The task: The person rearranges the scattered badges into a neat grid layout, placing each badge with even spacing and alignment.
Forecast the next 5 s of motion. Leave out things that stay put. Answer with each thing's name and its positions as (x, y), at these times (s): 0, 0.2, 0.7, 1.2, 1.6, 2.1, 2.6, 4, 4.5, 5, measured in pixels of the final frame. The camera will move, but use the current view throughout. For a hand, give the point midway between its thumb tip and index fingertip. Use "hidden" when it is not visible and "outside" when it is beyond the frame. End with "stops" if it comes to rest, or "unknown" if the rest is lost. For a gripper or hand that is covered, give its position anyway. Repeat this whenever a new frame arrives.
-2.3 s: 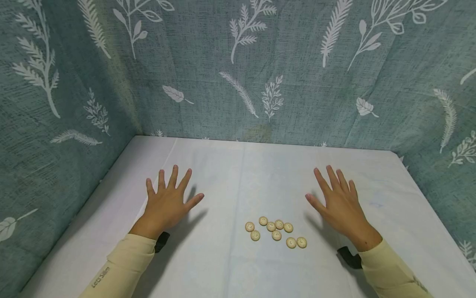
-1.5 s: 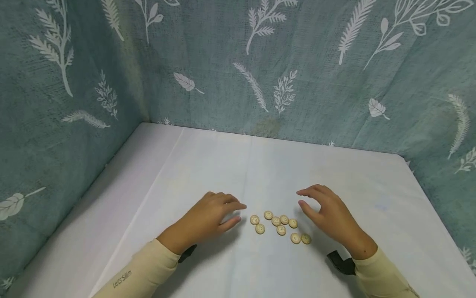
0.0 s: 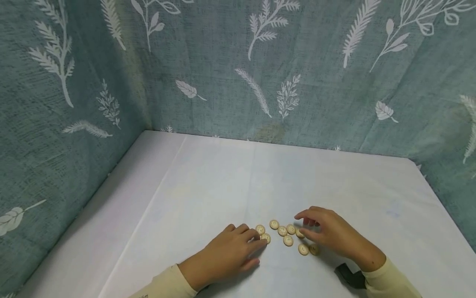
round cream button badge: (300, 233) (300, 233) (300, 233) (300, 233) (300, 233) (301, 233) (300, 233) (303, 225) (303, 216) (304, 214)
right hand: (291, 225) (291, 226) (293, 227) (292, 231) (292, 232) (291, 233) (292, 233) (296, 226) (295, 217) (297, 215)

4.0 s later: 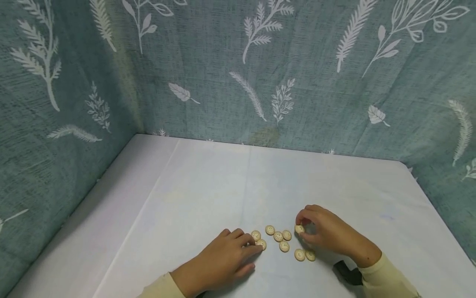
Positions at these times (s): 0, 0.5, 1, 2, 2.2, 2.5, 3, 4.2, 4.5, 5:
round cream button badge: (299, 229) (299, 220) (300, 218) (303, 217) (303, 217) (302, 218) (303, 217) (301, 216) stops
right hand: (292, 231) (291, 222) (293, 219) (296, 218) (295, 219) stops

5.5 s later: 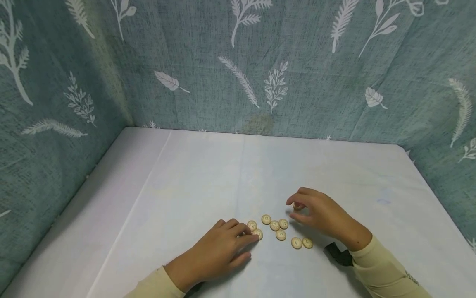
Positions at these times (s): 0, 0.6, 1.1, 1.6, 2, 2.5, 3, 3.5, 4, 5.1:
right hand: (282, 210) (279, 218) (277, 223) (277, 226) (277, 226) (277, 225) stops

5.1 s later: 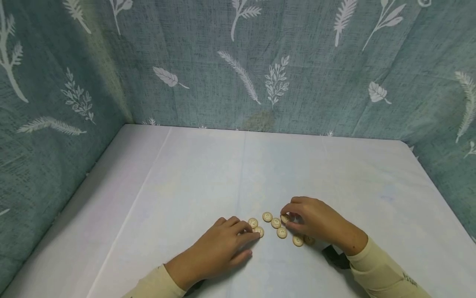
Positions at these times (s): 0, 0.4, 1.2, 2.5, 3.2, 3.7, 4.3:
round cream button badge: (285, 219) (286, 215) (290, 211) (296, 205) (301, 202) (304, 201) (307, 201)
right hand: (278, 220) (280, 217) (284, 213) (289, 207) (294, 203) (296, 203) (299, 201)

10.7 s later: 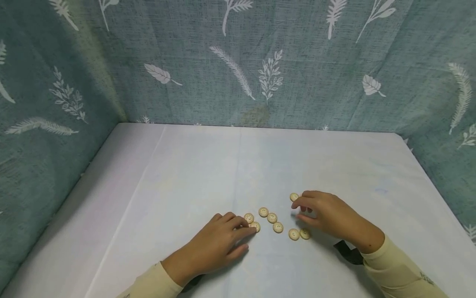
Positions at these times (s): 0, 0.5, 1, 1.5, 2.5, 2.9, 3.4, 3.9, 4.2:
right hand: (289, 214) (288, 221) (286, 228) (286, 232) stops

